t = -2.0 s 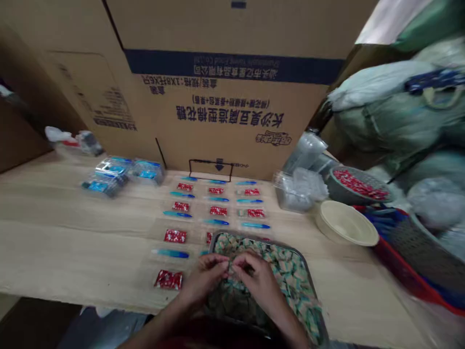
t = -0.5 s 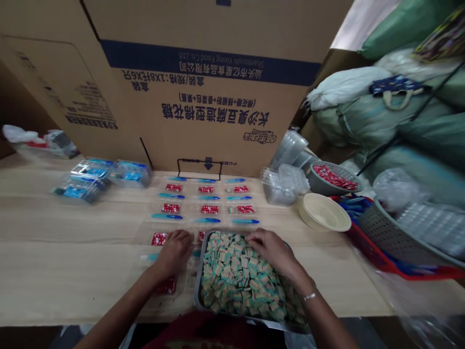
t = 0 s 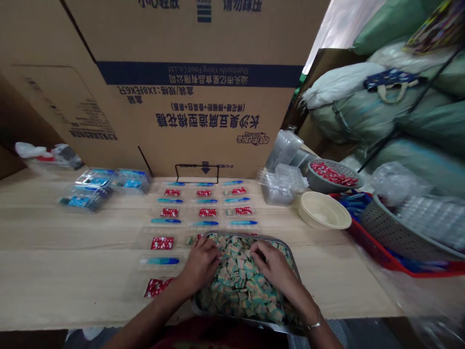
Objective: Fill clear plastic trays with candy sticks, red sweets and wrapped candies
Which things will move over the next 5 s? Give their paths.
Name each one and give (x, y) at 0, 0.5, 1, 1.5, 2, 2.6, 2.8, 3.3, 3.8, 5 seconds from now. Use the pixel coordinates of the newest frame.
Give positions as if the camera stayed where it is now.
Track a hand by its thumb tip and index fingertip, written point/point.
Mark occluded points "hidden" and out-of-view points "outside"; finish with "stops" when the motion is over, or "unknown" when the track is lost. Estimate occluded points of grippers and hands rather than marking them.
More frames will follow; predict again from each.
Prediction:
tan and green wrapped candies: hidden hidden (233, 256) (234, 260) (228, 256) (234, 257) (234, 258) (233, 257) (237, 259) (226, 272)
left hand: (219, 259)/(222, 259) (215, 255)/(216, 257) (237, 262)/(239, 262) (236, 261)/(234, 253) (235, 254)/(230, 251) (236, 258)/(232, 254) (235, 259)/(231, 254) (232, 258)/(237, 256) (239, 264)/(236, 265) (229, 277)/(228, 265)
right hand: (255, 252)/(252, 257) (252, 251)/(247, 256) (240, 262)/(235, 259) (241, 262)/(240, 266) (247, 255)/(242, 258) (237, 261)/(234, 261) (237, 262)/(232, 261) (237, 259)/(232, 256) (242, 260)/(239, 262) (229, 279)/(227, 278)

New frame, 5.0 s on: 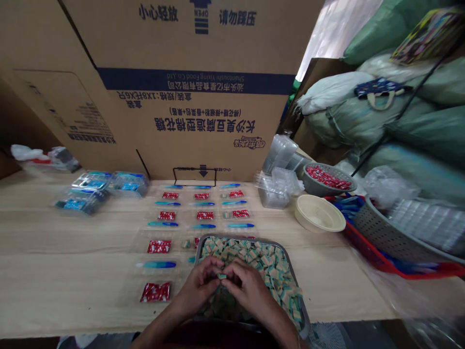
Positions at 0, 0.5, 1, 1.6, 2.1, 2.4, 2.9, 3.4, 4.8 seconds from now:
tan and green wrapped candies: (222, 275) (215, 268) (213, 265) (213, 268) (203, 259) (186, 257) (189, 213) stops
left hand: (225, 281)/(224, 269) (222, 270)/(215, 263) (217, 269)/(211, 261) (218, 271)/(215, 266) (207, 266)/(204, 255) (193, 265)/(189, 256) (190, 241)/(189, 224) (193, 241)/(189, 223) (208, 277)/(217, 272)
right hand: (225, 283)/(223, 282) (229, 254)/(225, 258) (225, 261)/(219, 265) (220, 268)/(217, 275) (210, 264)/(204, 258) (195, 263)/(189, 262) (192, 215)/(189, 215) (190, 216)/(190, 217) (234, 269)/(229, 271)

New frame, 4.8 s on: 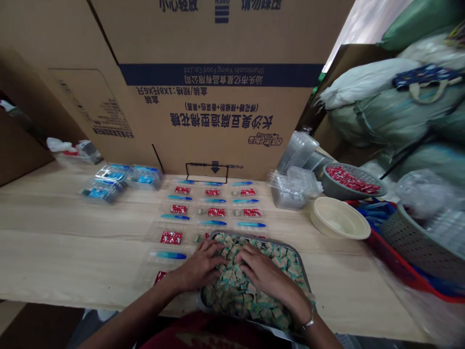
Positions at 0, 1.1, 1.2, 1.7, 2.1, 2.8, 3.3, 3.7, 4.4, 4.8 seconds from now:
tan and green wrapped candies: hidden (231, 264) (230, 264) (231, 264) (219, 262) (215, 255) (222, 260) (221, 258) (227, 261) (220, 255)
left hand: (218, 271)/(227, 267) (234, 255)/(231, 258) (234, 256)/(232, 259) (234, 259)/(232, 264) (222, 260)/(220, 256) (218, 256)/(219, 251) (222, 256)/(224, 253) (223, 259)/(221, 254) (230, 266)/(227, 259) (223, 261)/(220, 255)
right hand: (244, 266)/(239, 268) (236, 266)/(232, 268) (236, 267)/(231, 268) (237, 268)/(231, 269) (239, 252)/(235, 256) (227, 259)/(223, 262) (229, 260)/(223, 261) (240, 281)/(234, 287) (233, 262)/(229, 265) (227, 275)/(224, 281)

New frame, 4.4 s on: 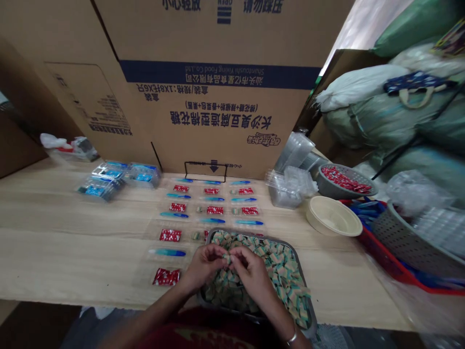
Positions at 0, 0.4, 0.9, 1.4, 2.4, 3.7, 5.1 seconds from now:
tan and green wrapped candies: (227, 258) (219, 252) (224, 258) (224, 258) (211, 200) (195, 189) (201, 189)
left hand: (230, 262)/(226, 256) (222, 257)/(219, 252) (224, 262)/(223, 248) (224, 258)/(223, 254) (208, 222)/(205, 208) (210, 226)/(205, 208) (233, 248)/(230, 249)
right hand: (233, 258)/(229, 261) (226, 272)/(223, 277) (233, 262)/(229, 266) (230, 258)/(229, 262) (214, 203)/(212, 206) (197, 187)/(199, 187) (241, 243)/(236, 244)

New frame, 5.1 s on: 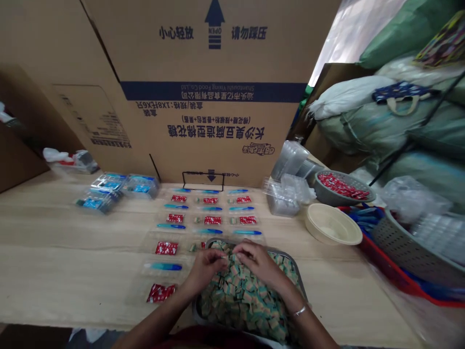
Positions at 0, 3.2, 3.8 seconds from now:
right hand: (238, 255)/(232, 256) (233, 261)/(236, 260) (237, 269)/(237, 271)

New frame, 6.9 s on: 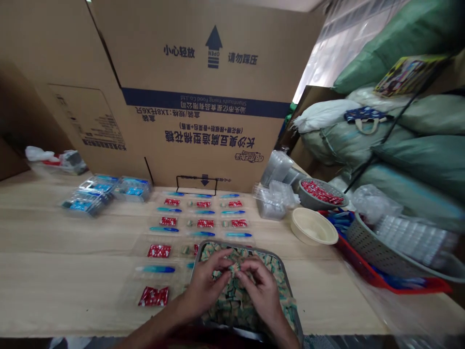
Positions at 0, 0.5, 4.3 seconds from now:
tan and green wrapped candies: (235, 269) (220, 269) hidden
left hand: (229, 273)/(232, 253) (220, 278)/(223, 259) unknown
right hand: (238, 271)/(239, 271) (224, 272)/(220, 272) unknown

